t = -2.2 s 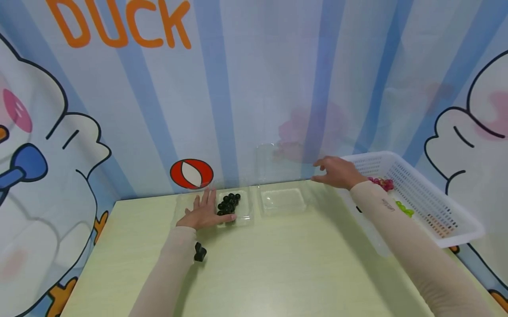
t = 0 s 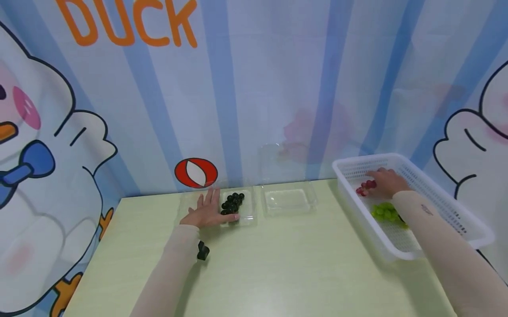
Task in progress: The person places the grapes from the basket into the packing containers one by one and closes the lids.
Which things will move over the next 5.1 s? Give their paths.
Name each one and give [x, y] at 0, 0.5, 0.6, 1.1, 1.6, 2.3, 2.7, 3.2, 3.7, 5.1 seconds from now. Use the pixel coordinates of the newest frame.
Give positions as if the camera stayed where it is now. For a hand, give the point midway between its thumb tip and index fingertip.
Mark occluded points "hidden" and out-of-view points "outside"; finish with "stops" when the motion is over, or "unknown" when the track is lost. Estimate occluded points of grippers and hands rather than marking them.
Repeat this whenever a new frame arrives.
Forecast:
right hand: [356, 181] [360, 186] [361, 186] [366, 185] [368, 187] [370, 190] [372, 195] stops

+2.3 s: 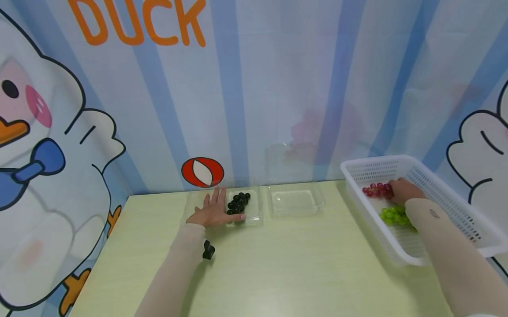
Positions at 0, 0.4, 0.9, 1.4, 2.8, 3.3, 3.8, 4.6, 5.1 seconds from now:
red grape bunch: [380, 190] [381, 189] [381, 190] [382, 190] [384, 189] [384, 188] [382, 184] [375, 177] [368, 170]
right hand: [379, 192] [381, 197] [381, 197] [382, 197] [384, 195] [384, 194] [380, 191] [371, 183] [362, 177]

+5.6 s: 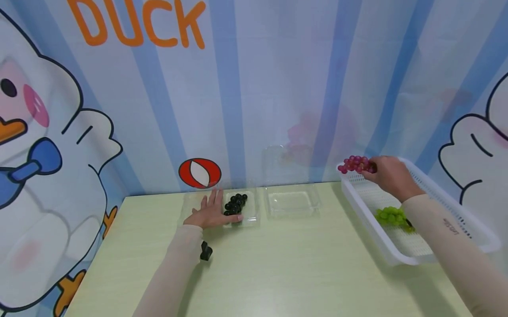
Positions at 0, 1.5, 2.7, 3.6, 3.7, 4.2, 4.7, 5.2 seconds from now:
red grape bunch: [357, 165] [319, 163] [290, 171] [273, 178] [272, 178] [265, 184] [259, 188] [255, 192]
right hand: [355, 174] [321, 170] [294, 177] [278, 182] [277, 183] [269, 187] [265, 190] [262, 191]

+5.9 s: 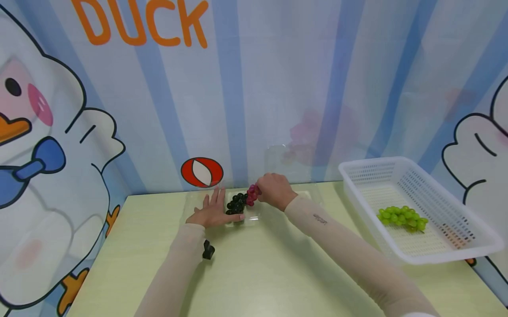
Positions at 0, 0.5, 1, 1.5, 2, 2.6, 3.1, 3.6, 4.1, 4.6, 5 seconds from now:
red grape bunch: [253, 194] [251, 191] [246, 188] [242, 192] [244, 198] [247, 204] stops
right hand: [262, 193] [258, 190] [249, 186] [243, 192] [242, 197] [249, 200] stops

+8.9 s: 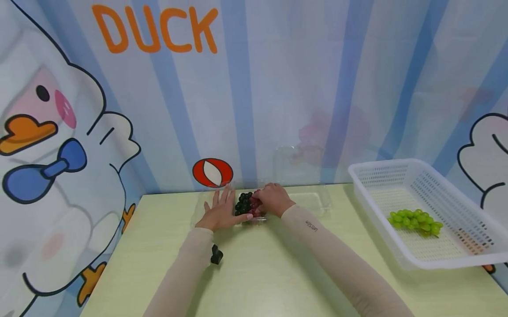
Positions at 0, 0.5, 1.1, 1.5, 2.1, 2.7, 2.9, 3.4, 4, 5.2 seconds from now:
left hand: [243, 198] [243, 200] [241, 202] [239, 204] [232, 205] [224, 216] [224, 219] [223, 217] [214, 213] [211, 210]
right hand: [255, 203] [254, 202] [254, 202] [254, 202] [255, 202] [254, 202] [254, 202] [254, 202] [255, 201] [263, 177]

